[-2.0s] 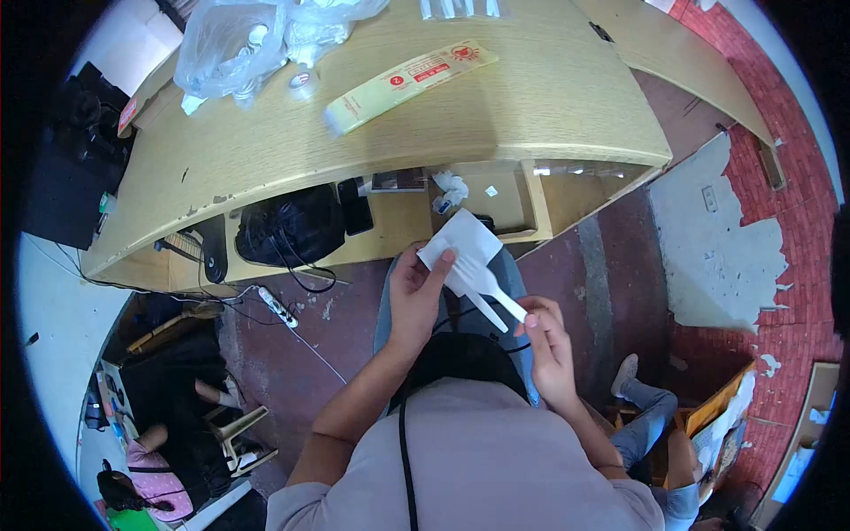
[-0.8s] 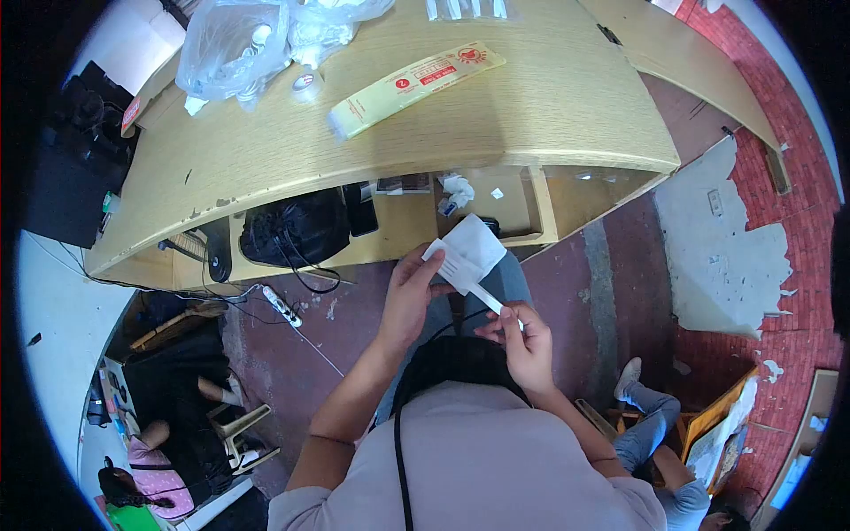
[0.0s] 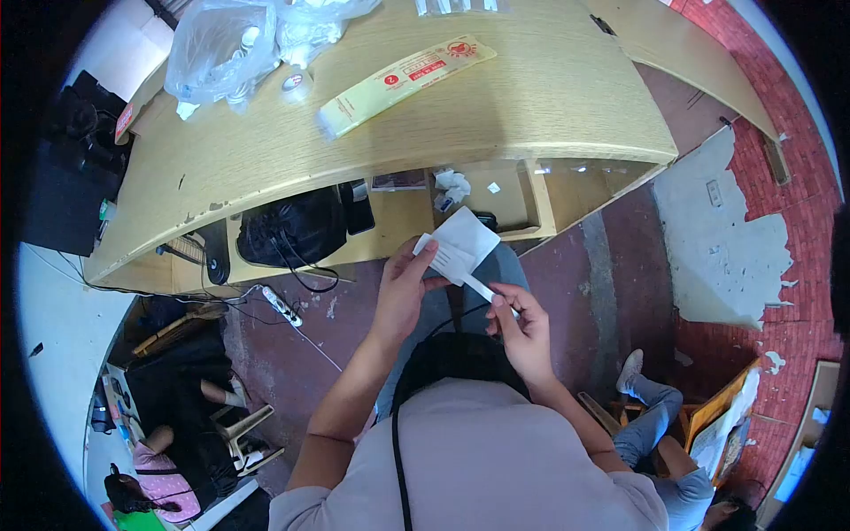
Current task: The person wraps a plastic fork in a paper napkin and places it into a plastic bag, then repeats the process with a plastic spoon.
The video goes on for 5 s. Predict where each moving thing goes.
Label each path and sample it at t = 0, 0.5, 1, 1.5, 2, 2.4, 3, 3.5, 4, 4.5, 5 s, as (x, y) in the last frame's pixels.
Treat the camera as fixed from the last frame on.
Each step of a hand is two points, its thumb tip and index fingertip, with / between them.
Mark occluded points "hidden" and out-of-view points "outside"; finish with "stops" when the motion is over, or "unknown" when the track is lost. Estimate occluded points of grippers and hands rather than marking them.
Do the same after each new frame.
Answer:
left hand: (428, 242)/(444, 241) (425, 238)/(443, 237) (428, 239)/(436, 241) (428, 231)/(435, 234) (429, 230)/(436, 234) (433, 234)/(439, 238) (429, 242)/(442, 232) (432, 267)/(446, 238) (443, 265)/(457, 236) (443, 250)/(452, 229) (446, 248)/(450, 224)
right hand: (497, 299)/(495, 290) (500, 296)/(494, 295) (497, 301)/(492, 296) (489, 302)/(489, 291) (488, 304)/(492, 292) (487, 302)/(491, 295) (484, 299)/(480, 297) (489, 300)/(475, 304) (486, 307)/(469, 314) (474, 308)/(476, 291) (468, 314)/(468, 289)

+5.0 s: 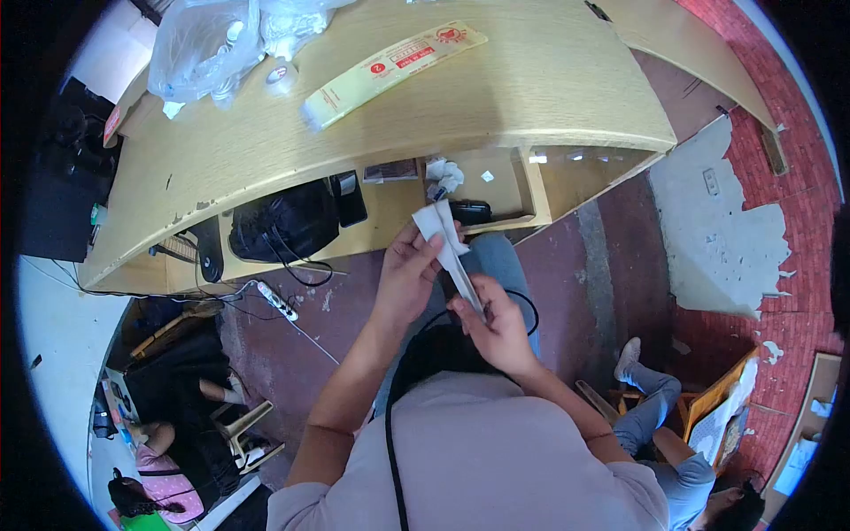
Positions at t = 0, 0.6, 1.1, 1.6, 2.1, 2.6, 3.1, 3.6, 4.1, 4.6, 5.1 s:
white plastic fork and spoon: (460, 273) (444, 266) (448, 262) (443, 264) (451, 265) (459, 270) (463, 283) (467, 287) (465, 275) (462, 274) (473, 299)
white paper napkin: (440, 232) (420, 215) (425, 214) (421, 214) (432, 222) (438, 229) (436, 246) (442, 250) (448, 248) (448, 248) (447, 255)
left hand: (438, 239)/(441, 214) (403, 219)/(418, 196) (410, 220)/(422, 193) (409, 220)/(418, 195) (427, 229)/(430, 201) (434, 230)/(445, 206) (424, 251)/(445, 220) (441, 249)/(448, 228) (449, 246)/(450, 237) (432, 234)/(441, 242) (426, 239)/(440, 244)
right hand: (462, 306)/(461, 281) (475, 321)/(468, 293) (478, 313)/(471, 289) (465, 313)/(464, 290) (465, 303)/(466, 283) (479, 294)/(478, 283) (485, 299)/(471, 297) (495, 302)/(475, 311) (466, 278)/(470, 261) (458, 269)/(456, 276) (457, 275)/(450, 273)

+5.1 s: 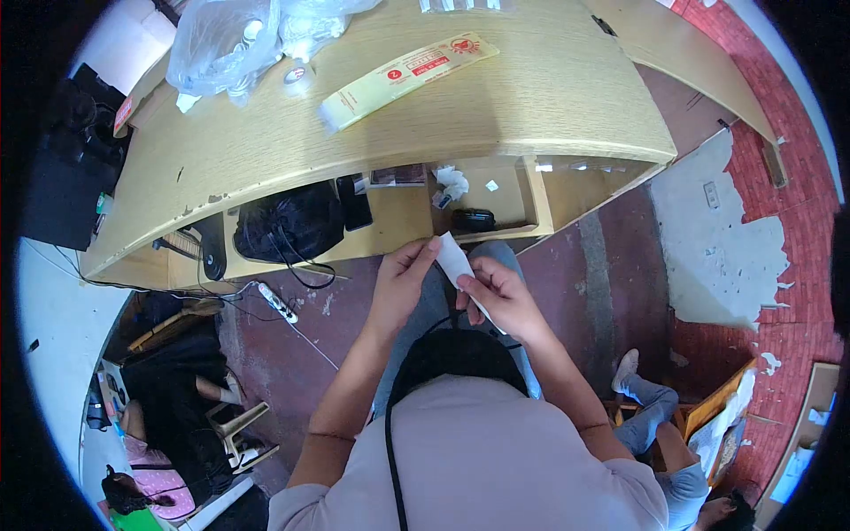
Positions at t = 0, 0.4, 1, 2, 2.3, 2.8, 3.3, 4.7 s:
white plastic fork and spoon: (478, 303) (478, 300) (458, 289) (425, 298) (432, 307) (432, 317) (375, 319) (333, 264)
white paper napkin: (454, 259) (451, 256) (442, 259) (394, 269) (401, 278) (406, 288) (362, 283) (352, 207)
narrow clear plastic bag: hidden hidden hidden hidden hidden hidden (322, 115) (263, 98)
left hand: (435, 242)/(448, 248) (441, 258)/(450, 249) (440, 263)/(443, 265) (391, 267)/(392, 271) (398, 277)/(399, 283) (404, 289)/(404, 293) (357, 287)/(354, 270) (350, 207)/(339, 199)
right hand: (463, 278)/(457, 277) (465, 274)/(455, 278) (458, 278)/(450, 283) (481, 310)/(476, 286) (383, 162)/(387, 150) (342, 123)/(346, 117) (322, 106)/(321, 100) (204, 82)/(208, 73)

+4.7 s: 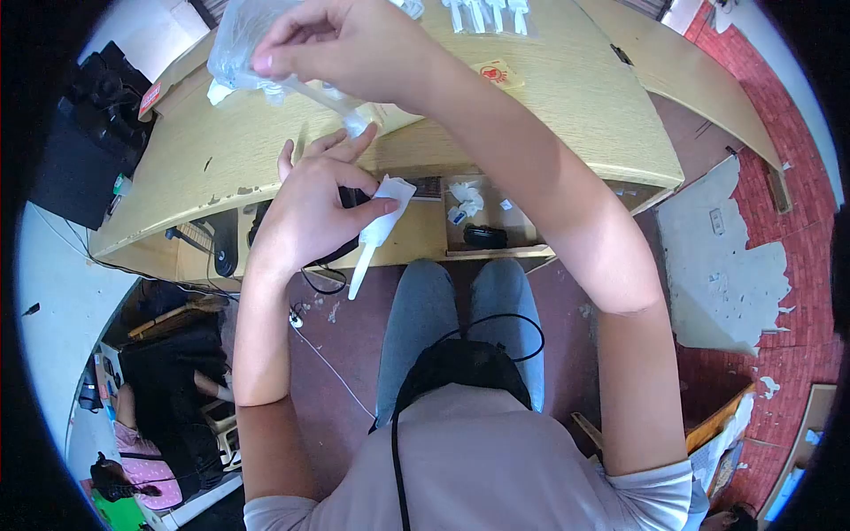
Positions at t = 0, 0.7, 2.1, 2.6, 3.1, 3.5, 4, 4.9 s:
white plastic fork and spoon: (364, 263) (368, 261) (442, 351) (460, 350) (451, 323) (440, 313) (444, 310) (453, 267)
white paper napkin: (386, 210) (387, 214) (465, 323) (488, 323) (440, 277) (393, 268) (385, 267) (380, 242)
narrow clear plastic bag: (319, 96) (582, 194) (552, 307) (512, 307) (510, 292) (532, 286) (516, 272) (520, 278)
left hand: (386, 209)/(375, 201) (386, 211)/(375, 204) (465, 323)/(470, 309) (490, 331)/(495, 315) (443, 293)/(449, 275) (397, 271)/(397, 255) (387, 266)/(390, 249) (358, 240)/(375, 214)
right hand: (265, 70)/(266, 63) (624, 90)/(597, 62) (641, 285)/(656, 273) (515, 311)/(514, 299) (521, 301)/(526, 294) (527, 296)/(533, 285) (523, 290)/(528, 278) (513, 303)/(518, 292)

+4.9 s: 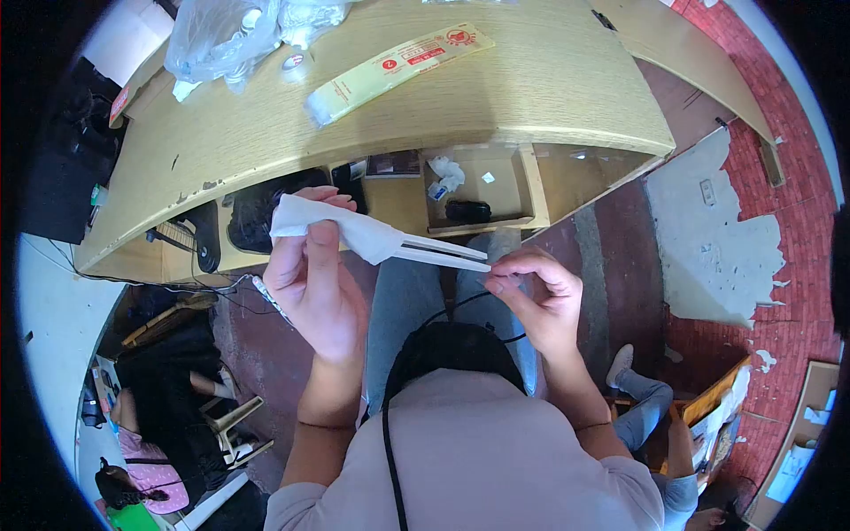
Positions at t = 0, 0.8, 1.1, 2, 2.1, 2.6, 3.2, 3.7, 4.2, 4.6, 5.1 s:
white plastic fork and spoon: (418, 248) (431, 267) (430, 274) (429, 278) (431, 278) (426, 279) (418, 280) (424, 275) (430, 247) (457, 234) (462, 232)
white paper napkin: (336, 227) (352, 276) (351, 297) (344, 297) (345, 297) (342, 313) (334, 314) (343, 302) (362, 215) (415, 192) (428, 188)
narrow clear plastic bag: (499, 255) (492, 249) (493, 249) (486, 249) (485, 248) (469, 265) (469, 287) (475, 288) (470, 222) (463, 258) (465, 254)
left hand: (312, 227)/(330, 197) (343, 276)/(354, 235) (355, 284)/(355, 250) (340, 277)/(353, 266) (344, 282)/(356, 267) (355, 295)/(343, 282) (337, 289)/(338, 286) (354, 283)/(347, 278) (360, 213)/(355, 198) (414, 194)/(404, 177) (426, 188)/(414, 173)
right hand: (493, 282)/(497, 270) (489, 278)/(495, 261) (489, 274)/(496, 254) (492, 275)/(494, 257) (492, 279)/(493, 260) (488, 278)/(490, 258) (492, 271)/(483, 259) (481, 275)/(478, 261) (476, 275)/(478, 257) (466, 264)/(470, 238) (466, 257)/(467, 227)

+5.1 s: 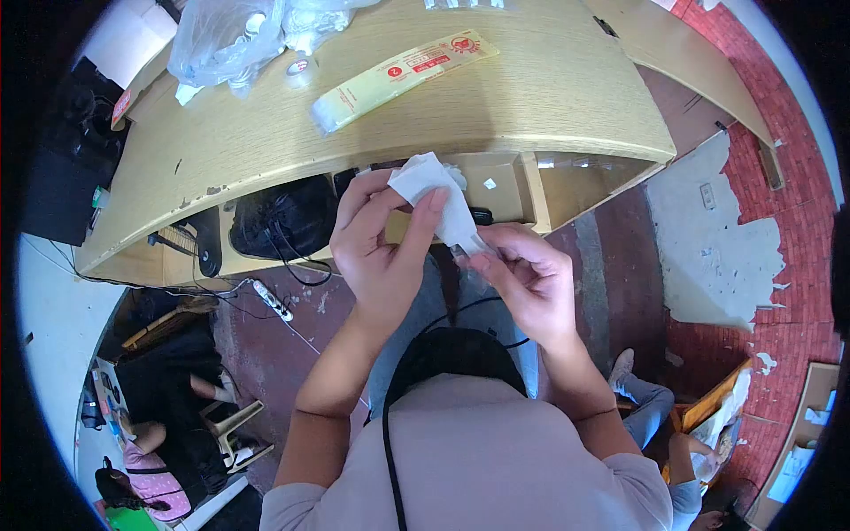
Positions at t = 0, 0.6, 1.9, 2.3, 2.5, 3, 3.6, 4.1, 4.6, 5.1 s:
white plastic fork and spoon: (469, 242) (466, 237) (482, 271) (493, 266) (494, 260) (496, 273) (499, 271) (498, 260) (498, 256) (489, 258)
white paper napkin: (436, 198) (441, 197) (447, 319) (452, 326) (457, 330) (473, 341) (478, 343) (475, 331) (459, 319) (460, 346)
narrow clear plastic bag: (471, 263) (471, 254) (483, 249) (506, 241) (506, 230) (502, 228) (504, 220) (503, 214) (513, 211) (501, 219)
left hand: (434, 197)/(422, 182) (442, 202)/(424, 192) (465, 304)/(463, 280) (465, 318)/(464, 296) (465, 317)/(473, 302) (464, 318)/(493, 327) (463, 325)/(496, 329) (466, 321)/(491, 321) (462, 308)/(476, 290) (458, 336)/(468, 327)
right hand: (473, 266)/(473, 236) (473, 253)/(477, 227) (481, 285)/(503, 258) (492, 296)/(510, 279) (498, 296)/(514, 276) (519, 285)/(522, 268) (512, 290)/(507, 280) (508, 283)/(515, 273) (499, 301)/(514, 291) (494, 306)/(495, 306)

